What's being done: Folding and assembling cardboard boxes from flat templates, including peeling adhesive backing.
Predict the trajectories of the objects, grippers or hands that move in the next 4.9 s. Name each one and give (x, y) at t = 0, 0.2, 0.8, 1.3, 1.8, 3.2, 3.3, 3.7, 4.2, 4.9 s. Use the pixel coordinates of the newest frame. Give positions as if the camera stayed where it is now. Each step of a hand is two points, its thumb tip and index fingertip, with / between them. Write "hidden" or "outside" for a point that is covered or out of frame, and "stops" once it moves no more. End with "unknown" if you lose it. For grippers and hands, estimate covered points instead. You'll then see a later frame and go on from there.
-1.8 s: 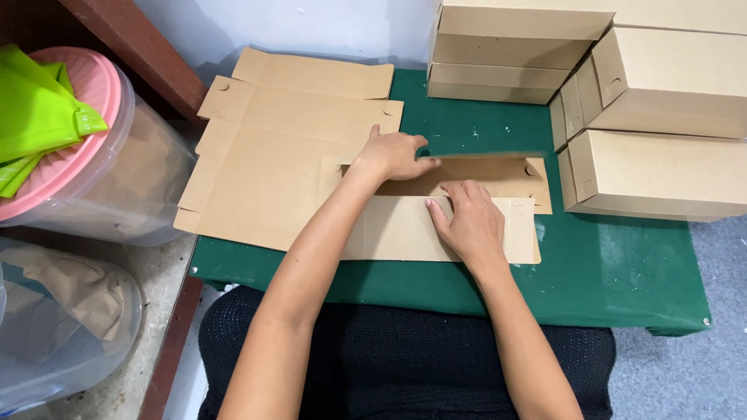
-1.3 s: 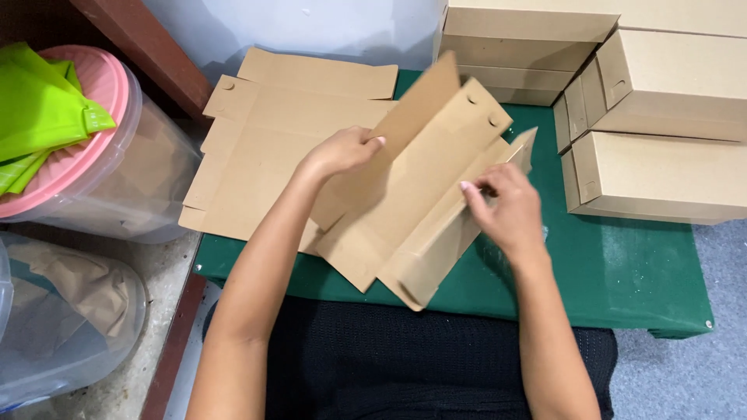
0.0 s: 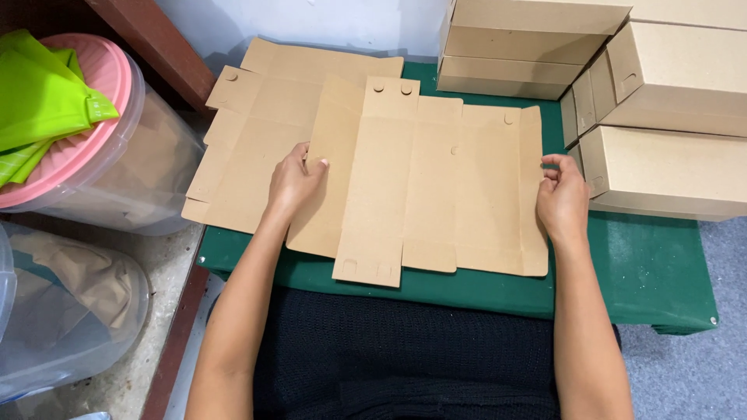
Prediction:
brown cardboard box template: (420, 181) (425, 177) (440, 172) (436, 173) (432, 173) (430, 173) (432, 172) (430, 171) (432, 173) (440, 169)
left hand: (322, 166)/(317, 151) (330, 161)/(324, 147) (405, 188)/(397, 155) (506, 274)/(508, 230) (498, 244)/(492, 240) (510, 258)/(508, 237) (509, 254)/(507, 238) (484, 253)/(490, 236) (482, 254)/(493, 241) (435, 256)/(446, 233)
right hand: (549, 184)/(541, 162) (553, 176)/(541, 161) (539, 243)/(533, 228) (549, 263)/(542, 239) (543, 234)/(540, 220) (537, 252)/(518, 238) (533, 256)/(517, 241) (511, 239)/(517, 241) (498, 239)/(499, 229) (486, 245)/(508, 227)

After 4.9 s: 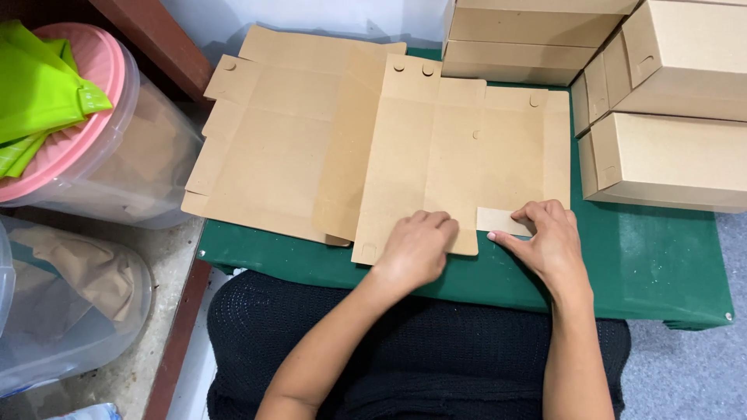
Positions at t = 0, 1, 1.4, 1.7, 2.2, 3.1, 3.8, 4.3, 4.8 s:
left hand: (439, 250)/(450, 227) (434, 221)/(448, 212) (449, 224)/(450, 213) (441, 220)/(451, 214) (447, 222)/(453, 213) (426, 246)/(424, 221) (379, 197)/(385, 172) (390, 202)/(396, 188) (376, 216)/(386, 200)
right hand: (492, 239)/(514, 220) (473, 227)/(495, 214) (462, 227)/(493, 214) (474, 230)/(496, 221) (482, 229)/(499, 222) (460, 224)/(455, 210) (441, 222)/(454, 208) (407, 219)/(413, 208) (390, 217)/(415, 207)

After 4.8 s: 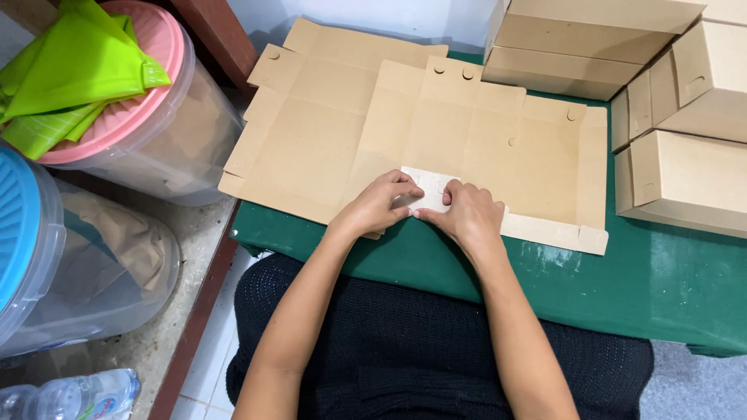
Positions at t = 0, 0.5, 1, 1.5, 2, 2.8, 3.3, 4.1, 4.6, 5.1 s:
left hand: (407, 214)/(419, 199) (400, 208)/(412, 194) (348, 236)/(362, 196) (354, 222)/(363, 196) (370, 196)/(372, 190) (388, 207)/(380, 191) (372, 206)/(376, 193) (401, 201)/(373, 190) (402, 207)/(377, 190) (437, 209)/(439, 209)
right hand: (420, 216)/(446, 209) (409, 214)/(444, 210) (409, 216)/(441, 214) (409, 216)/(440, 215) (410, 217)/(439, 216) (406, 211)/(433, 212) (387, 208)/(429, 205) (407, 213)/(423, 209) (441, 218)/(437, 209) (469, 230)/(478, 224)

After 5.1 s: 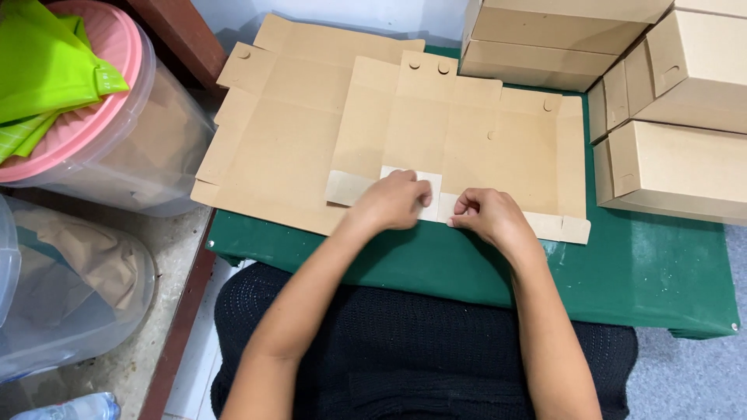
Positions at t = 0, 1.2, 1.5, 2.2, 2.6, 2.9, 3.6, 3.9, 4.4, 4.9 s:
brown cardboard box template: (459, 154) (460, 150) (460, 152) (416, 152) (384, 152) (383, 151) (364, 100) (355, 113) (370, 182) (367, 182)
left hand: (419, 206)/(421, 205) (439, 210)/(434, 195) (364, 181)/(335, 151) (311, 157)/(256, 134) (266, 144)/(233, 103) (298, 142)/(231, 111) (284, 128)/(254, 86) (269, 103)/(255, 69) (316, 133)/(326, 111) (287, 181)/(288, 163)
right hand: (451, 225)/(460, 219) (564, 221)/(572, 214) (562, 228)/(586, 212) (475, 265)/(473, 251) (508, 178)/(526, 155) (502, 166)/(512, 141) (512, 129)/(492, 120) (476, 152)/(464, 139) (404, 289)/(398, 281) (468, 158)/(481, 141)

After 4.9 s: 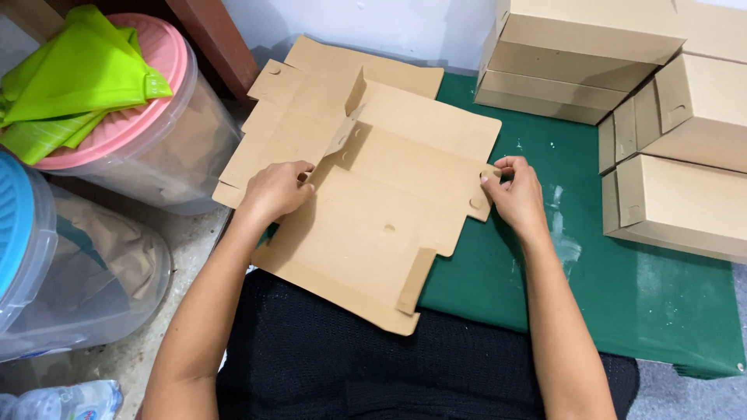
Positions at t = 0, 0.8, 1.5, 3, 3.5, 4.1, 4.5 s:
brown cardboard box template: (383, 196) (444, 218) (448, 169) stops
left hand: (308, 188)/(310, 172) (424, 132)/(425, 139) (468, 257)/(469, 224) (504, 241)/(510, 224) stops
right hand: (482, 182)/(495, 167) (523, 287)/(530, 273) (510, 272)/(510, 254) (529, 243)/(531, 233) (516, 247)/(519, 231) (517, 242)/(517, 230) (516, 240)/(517, 228)

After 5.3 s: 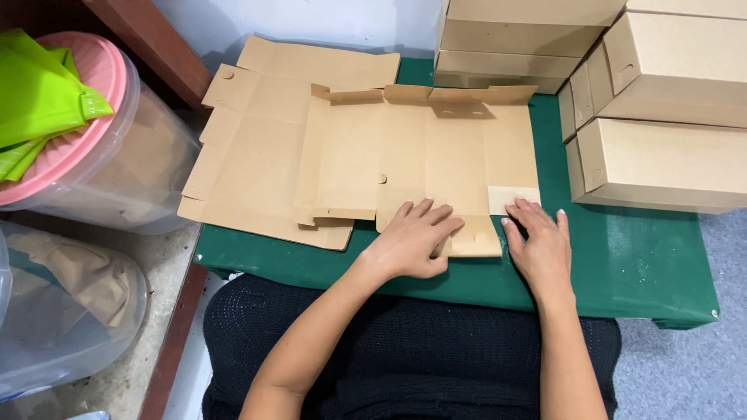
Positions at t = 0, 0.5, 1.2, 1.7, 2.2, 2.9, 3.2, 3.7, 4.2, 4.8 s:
brown cardboard box template: (423, 161) (425, 157) (426, 157) (425, 158) (431, 157) (443, 159) (442, 157) stops
left hand: (439, 259)/(459, 222) (448, 202)/(453, 205) (444, 172)/(437, 164) (458, 208)/(453, 182) (462, 213)/(459, 184) (478, 212)/(474, 184) (470, 207)/(474, 182) (457, 233)/(466, 200) (426, 221)/(433, 214) (414, 189)/(414, 186)
right hand: (504, 221)/(507, 208) (502, 220)/(509, 208) (478, 205)/(508, 206) (475, 205)/(493, 187) (465, 228)/(475, 204) (490, 228)/(500, 208) (481, 225)/(486, 202) (480, 206)/(481, 186) (475, 205)/(480, 187) (458, 201)/(478, 187)

